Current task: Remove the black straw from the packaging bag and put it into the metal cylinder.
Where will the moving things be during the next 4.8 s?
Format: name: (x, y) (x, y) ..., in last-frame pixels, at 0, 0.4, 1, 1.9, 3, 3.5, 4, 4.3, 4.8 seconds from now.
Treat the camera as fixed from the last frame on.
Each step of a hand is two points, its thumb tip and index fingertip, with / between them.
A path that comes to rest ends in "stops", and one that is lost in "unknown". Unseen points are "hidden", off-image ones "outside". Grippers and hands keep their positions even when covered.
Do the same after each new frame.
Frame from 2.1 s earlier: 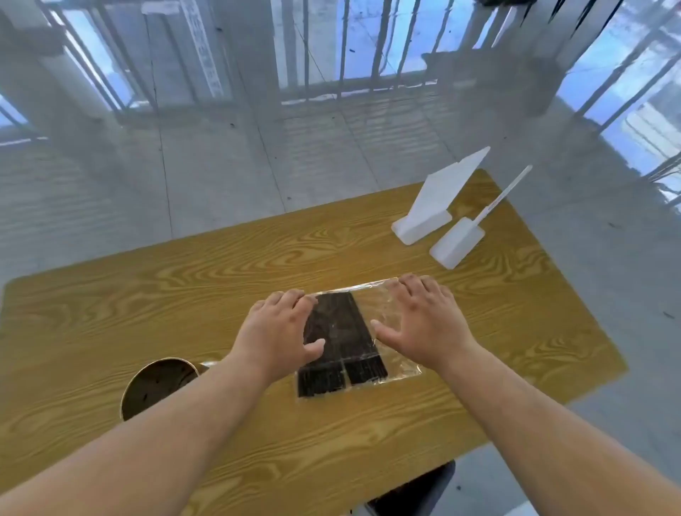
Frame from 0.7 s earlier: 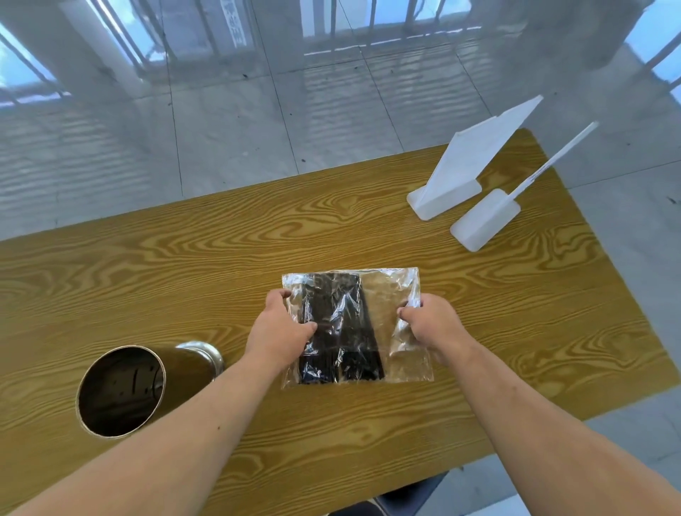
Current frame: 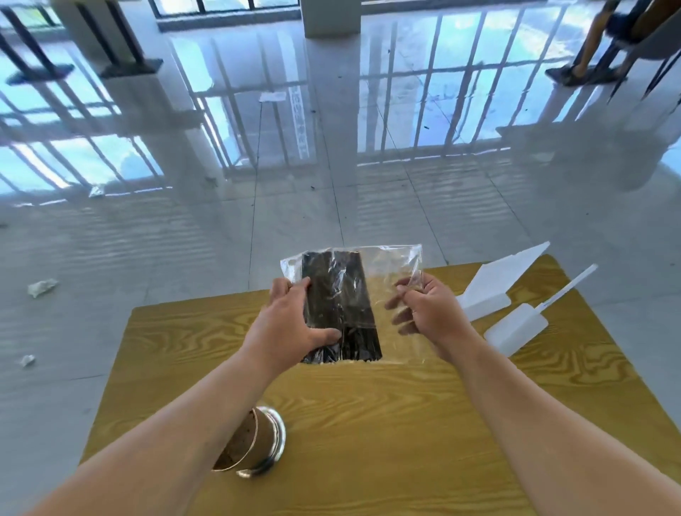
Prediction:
clear plastic packaging bag: (355, 304) (278, 216) (142, 192) (3, 189) outside outside outside outside outside
bundle of black straws: (339, 306) (265, 223) (157, 216) (138, 262) (132, 232) (109, 241) (109, 254) (28, 287) (36, 185)
left hand: (343, 331)/(304, 273) (252, 261)/(206, 189) (80, 205)/(59, 187) outside outside outside outside outside outside
right hand: (401, 290)/(396, 287) (344, 205)/(341, 207) (240, 151)/(235, 155) (149, 105)/(174, 133) outside/(75, 6) outside/(39, 13) outside/(65, 21) (131, 26)/(188, 64) outside

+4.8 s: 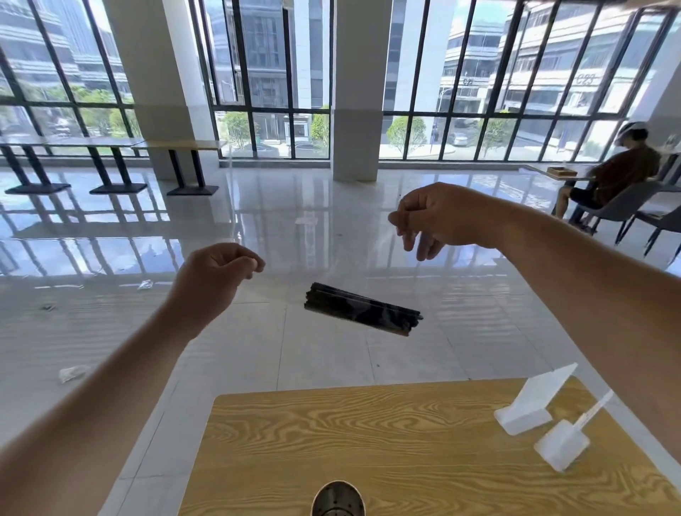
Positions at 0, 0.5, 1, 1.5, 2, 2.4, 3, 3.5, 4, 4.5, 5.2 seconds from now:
clear plastic packaging bag: (340, 250) (330, 275) (330, 273) (342, 276) (359, 281) (354, 270) (345, 277) (351, 344) (373, 383) (401, 426) (462, 512)
bundle of black straws: (363, 309) (357, 343) (358, 340) (376, 343) (387, 347) (361, 323) (357, 334) (364, 402) (371, 444) (402, 500) outside
left hand: (249, 262)/(262, 268) (238, 298)/(214, 299) (257, 301)/(256, 314) (268, 262)/(244, 246) (271, 280)/(277, 277) (260, 249)/(269, 260) (263, 301)/(244, 309) (324, 381)/(354, 389) (355, 416)/(365, 426) (383, 461)/(397, 474) outside
right hand: (389, 217)/(403, 235) (370, 234)/(389, 251) (368, 220)/(388, 235) (373, 229)/(397, 244) (394, 233)/(414, 246) (401, 221)/(427, 237) (365, 224)/(384, 239) (365, 294)/(391, 311) (384, 333)/(413, 356) (399, 375)/(426, 393) (444, 460)/(478, 477)

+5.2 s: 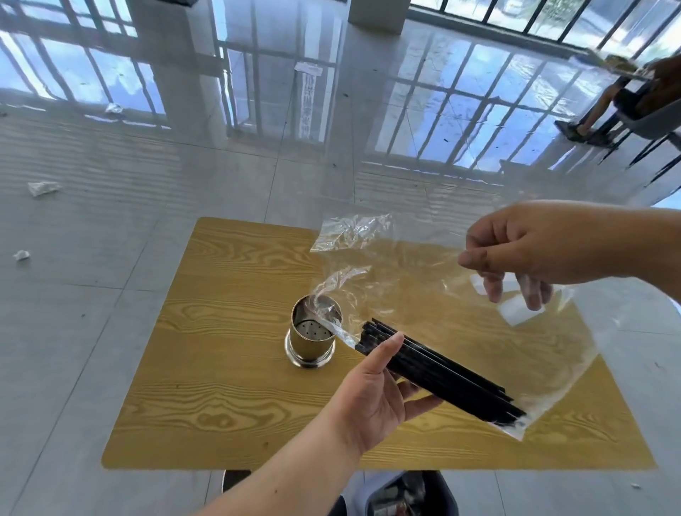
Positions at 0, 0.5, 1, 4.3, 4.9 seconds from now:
clear plastic packaging bag: (452, 309) (454, 322) (437, 308) (420, 257) (428, 264)
bundle of black straws: (441, 373) (441, 382) (415, 360) (338, 313) (329, 313)
left hand: (418, 341)/(421, 355) (416, 349)/(422, 363) (407, 341)/(424, 356) (370, 303)/(387, 321) (372, 306)/(383, 314)
right hand: (454, 256)/(486, 275) (440, 265)/(470, 275) (416, 248)/(448, 257) unknown

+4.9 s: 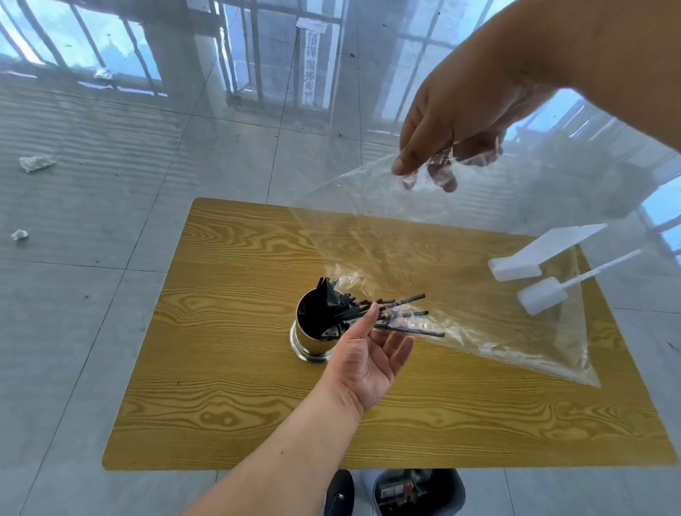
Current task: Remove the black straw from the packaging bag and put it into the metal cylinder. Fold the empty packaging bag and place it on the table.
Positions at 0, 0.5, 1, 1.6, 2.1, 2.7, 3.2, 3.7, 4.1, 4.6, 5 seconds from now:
clear plastic packaging bag: (452, 261) (468, 255) (524, 260) (552, 254) (556, 290) (483, 285) (494, 266) (450, 229) (425, 212) (410, 233) (434, 237)
left hand: (386, 307)/(399, 316) (395, 313)/(403, 321) (393, 310)/(400, 322) (397, 306)/(401, 316) (449, 313)/(435, 316) (454, 286)/(459, 276) (460, 243)/(469, 235) (384, 192)/(390, 199) (353, 183)/(367, 176) (333, 174)/(346, 173) (359, 159)/(370, 171)

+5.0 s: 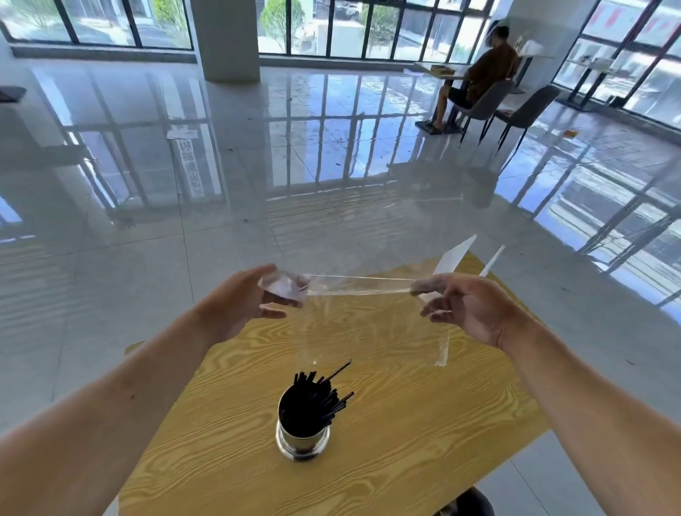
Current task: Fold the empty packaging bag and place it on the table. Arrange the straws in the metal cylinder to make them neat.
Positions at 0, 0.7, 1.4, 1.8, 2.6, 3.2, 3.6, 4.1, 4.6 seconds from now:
clear plastic packaging bag: (367, 314) (440, 299) (429, 352) (426, 351) (423, 358) stops
left hand: (287, 277)/(300, 282) (378, 285)/(386, 249) (391, 348)/(375, 330) (416, 364)/(403, 336) (419, 357)/(402, 334) (418, 356)/(402, 334) (410, 355)/(394, 330) (371, 327)/(368, 319) (310, 347)/(300, 340)
right hand: (440, 292)/(413, 289) (477, 294)/(466, 266) (454, 342)/(462, 314) (424, 356)/(427, 324) (427, 359)/(429, 334) (428, 357)/(430, 332) (425, 350)/(426, 323) (378, 383)/(369, 367) (312, 407)/(319, 347)

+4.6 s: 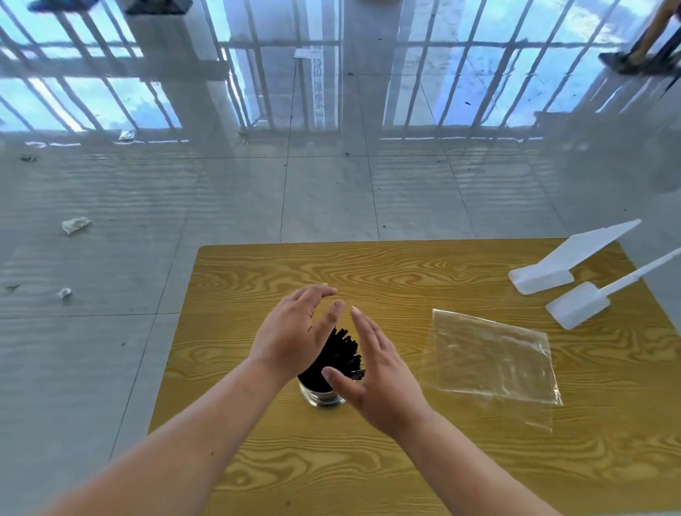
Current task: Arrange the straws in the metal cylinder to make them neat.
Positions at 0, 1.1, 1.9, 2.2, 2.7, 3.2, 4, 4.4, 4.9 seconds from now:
bundle of black straws: (333, 360) (330, 356) (321, 357) (322, 358) (323, 360) (324, 359) (320, 364) stops
small bunch of black straws: hidden hidden hidden hidden hidden hidden (297, 325) (303, 273) (351, 300)
left hand: (339, 302)/(336, 290) (327, 354)/(320, 332) (315, 346)/(309, 348) (315, 346)/(312, 350) (317, 342)/(310, 349) (314, 342)/(311, 344) (304, 300)/(297, 303) (264, 232)/(265, 235) (310, 342)/(310, 340)
right hand: (323, 368)/(354, 305) (337, 373)/(348, 347) (328, 340)/(333, 348) (335, 340)/(331, 341) (333, 335)/(332, 337) (341, 337)/(337, 334) (344, 326)/(337, 322) (324, 312)/(319, 301) (354, 279)/(345, 294)

